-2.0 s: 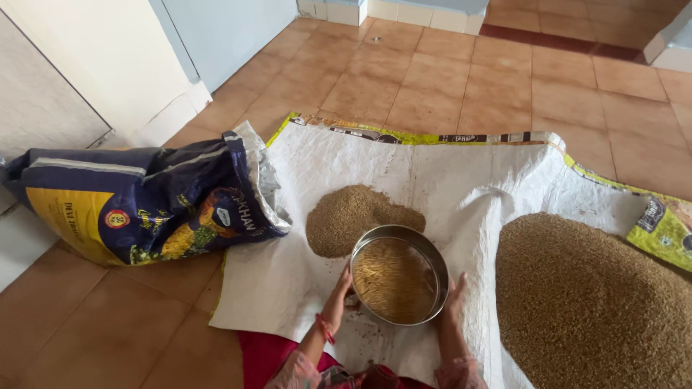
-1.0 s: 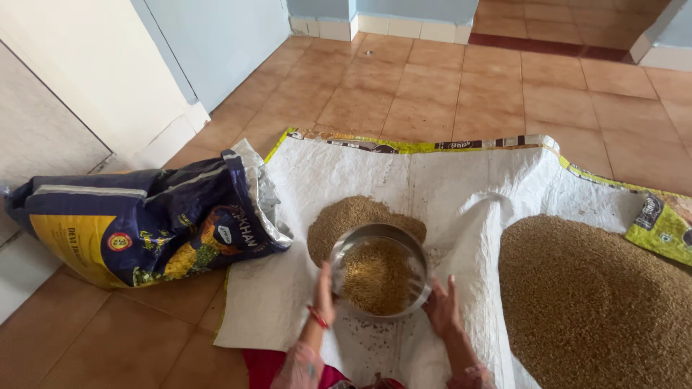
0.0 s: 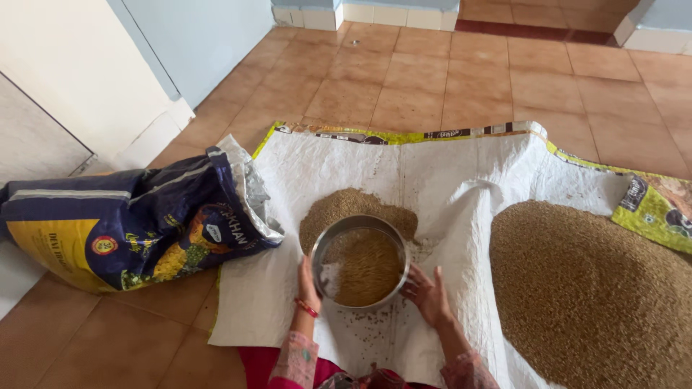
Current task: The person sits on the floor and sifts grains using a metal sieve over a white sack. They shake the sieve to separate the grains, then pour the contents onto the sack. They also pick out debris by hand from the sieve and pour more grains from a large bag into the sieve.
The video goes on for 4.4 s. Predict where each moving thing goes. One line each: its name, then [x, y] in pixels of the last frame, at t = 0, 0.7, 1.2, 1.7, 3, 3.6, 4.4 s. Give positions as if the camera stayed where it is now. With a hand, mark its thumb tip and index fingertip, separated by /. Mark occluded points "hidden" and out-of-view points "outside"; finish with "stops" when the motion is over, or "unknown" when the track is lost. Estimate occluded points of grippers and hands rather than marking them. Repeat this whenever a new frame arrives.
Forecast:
round metal sieve: [359, 261] [390, 268] [512, 195] [606, 195] outside [525, 219] [397, 250]
left hand: [310, 261]/[323, 252] [348, 278]/[349, 273] [482, 218]/[457, 206] [586, 235]/[557, 198] [620, 246]/[646, 213] [486, 235]/[469, 213] [368, 319]/[364, 297]
right hand: [440, 268]/[406, 263] [440, 274]/[436, 263] [456, 297]/[478, 279] [443, 303]/[478, 285] [455, 294]/[472, 275] [458, 292]/[484, 274] [434, 268]/[417, 271]

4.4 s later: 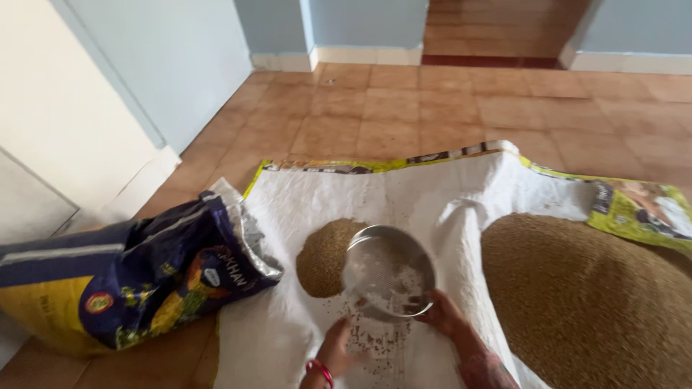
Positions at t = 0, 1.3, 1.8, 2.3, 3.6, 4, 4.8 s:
round metal sieve: [389, 273] [453, 258] [450, 258] [443, 259] [358, 322] [356, 383] [356, 383]
blue and yellow grain bag: [141, 279] [141, 279] [141, 279] [141, 279] [105, 311] [150, 322] [241, 300]
white sack with yellow-green edge: [362, 259] [377, 273] [378, 277] [389, 222] stops
left hand: [368, 345]/[362, 324] [334, 349]/[353, 338] [336, 343]/[354, 328] outside [176, 350]/[173, 343] [257, 350]/[247, 340] [147, 354]/[160, 326]
right hand: [427, 287]/[410, 292] [468, 289]/[451, 281] [465, 287]/[451, 282] [465, 283]/[447, 279] [379, 292]/[381, 265] [226, 284]/[235, 295] [384, 244]/[371, 239]

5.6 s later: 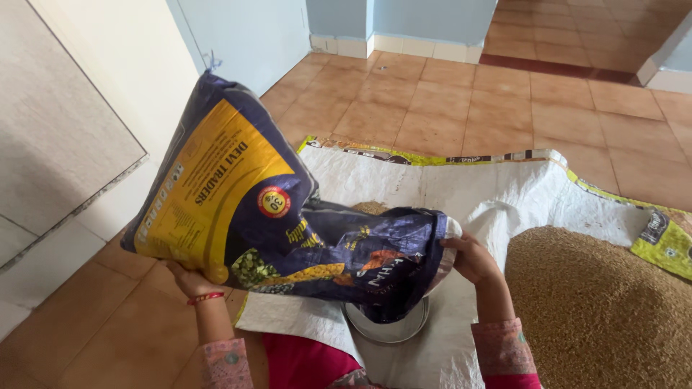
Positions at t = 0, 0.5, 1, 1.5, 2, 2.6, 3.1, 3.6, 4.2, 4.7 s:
round metal sieve: [387, 320] [387, 320] [387, 320] [387, 320] [387, 320] [387, 320] [387, 320] [387, 320] [387, 282] [390, 291]
blue and yellow grain bag: [290, 216] [278, 218] [271, 220] [260, 220] [262, 236] [258, 253] [269, 254] [268, 247] [253, 240] [234, 229]
left hand: [164, 263]/[172, 242] [153, 263]/[165, 242] [145, 265]/[159, 242] [147, 267]/[164, 249] [174, 277]/[187, 263] [267, 313]/[273, 308] [262, 304]/[244, 323] [254, 295]/[240, 315] [232, 282]/[217, 300] [266, 290]/[222, 296]
right hand: [445, 241]/[436, 227] [446, 241]/[437, 229] [436, 234]/[429, 222] [429, 223]/[423, 207] [380, 222]/[374, 220] [359, 270]/[351, 262] [345, 305]/[338, 296] [334, 291]/[326, 281] [406, 282]/[403, 278] [420, 289]/[417, 282]

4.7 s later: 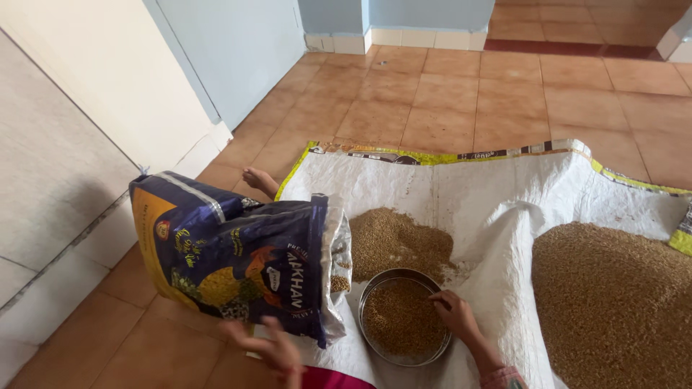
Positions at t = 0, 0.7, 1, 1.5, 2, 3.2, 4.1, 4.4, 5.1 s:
round metal sieve: [405, 317] [423, 337] [425, 347] [420, 343] [417, 340] [386, 301] [407, 271] [402, 275] [390, 277]
blue and yellow grain bag: [236, 257] [242, 241] [230, 238] [213, 238] [212, 237] [204, 257] stops
left hand: [273, 321]/[227, 331] [335, 287]/[323, 272] [311, 285]/[313, 290] [271, 272]/[271, 272] [267, 276]/[269, 275] [359, 281]/[357, 274] [351, 286]/[355, 279] stops
right hand: [437, 302]/[434, 295] [438, 301]/[436, 296] [436, 302]/[434, 296] [435, 301]/[433, 299] [438, 299]/[436, 294] [447, 302]/[444, 284] [462, 282]/[457, 279] [459, 289]/[459, 292] [456, 281]/[451, 280]

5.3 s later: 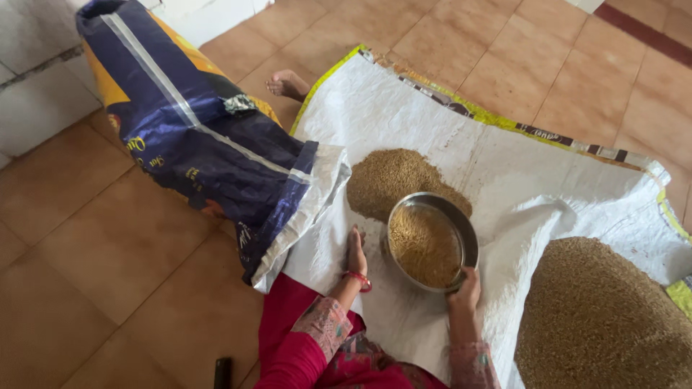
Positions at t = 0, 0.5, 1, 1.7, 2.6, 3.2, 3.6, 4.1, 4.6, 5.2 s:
round metal sieve: [431, 242] [419, 256] [411, 253] [422, 256] [421, 255] [419, 258] [431, 242] [427, 253] [414, 260] [412, 260]

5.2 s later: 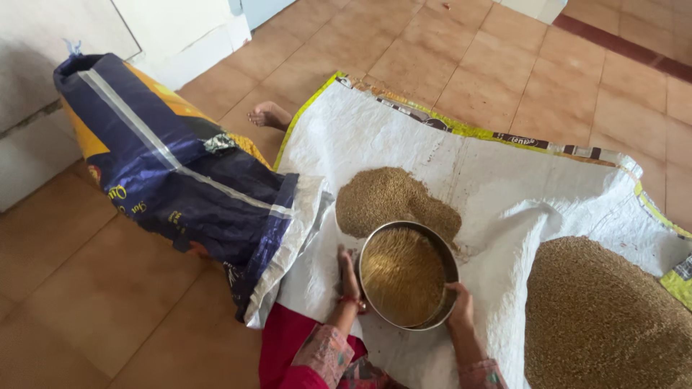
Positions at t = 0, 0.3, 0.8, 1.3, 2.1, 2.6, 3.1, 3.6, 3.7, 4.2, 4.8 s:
round metal sieve: [408, 276] [408, 275] [427, 248] [403, 270] [403, 271] [404, 272] [396, 257] [382, 237] [385, 237] [383, 226] [383, 222]
white sack with yellow-green edge: [425, 214] [425, 214] [425, 214] [425, 214] [425, 214] [425, 214] [425, 214] [431, 233] [432, 233] [437, 235] [441, 230]
left hand: [343, 251]/[340, 242] [343, 250]/[338, 241] [342, 250]/[340, 240] [364, 248]/[363, 239] [362, 259]/[355, 244] [359, 256]/[355, 246] [354, 252]/[341, 238] [347, 241]/[331, 231] [349, 239]/[334, 228] [348, 232]/[334, 223] [348, 230]/[334, 221]
right hand: [452, 277]/[450, 278] [453, 276]/[449, 275] [460, 272]/[462, 271] [445, 276]/[442, 272] [444, 275]/[440, 265] [445, 278]/[446, 260] [538, 348]/[556, 345] outside outside outside outside/[637, 388]

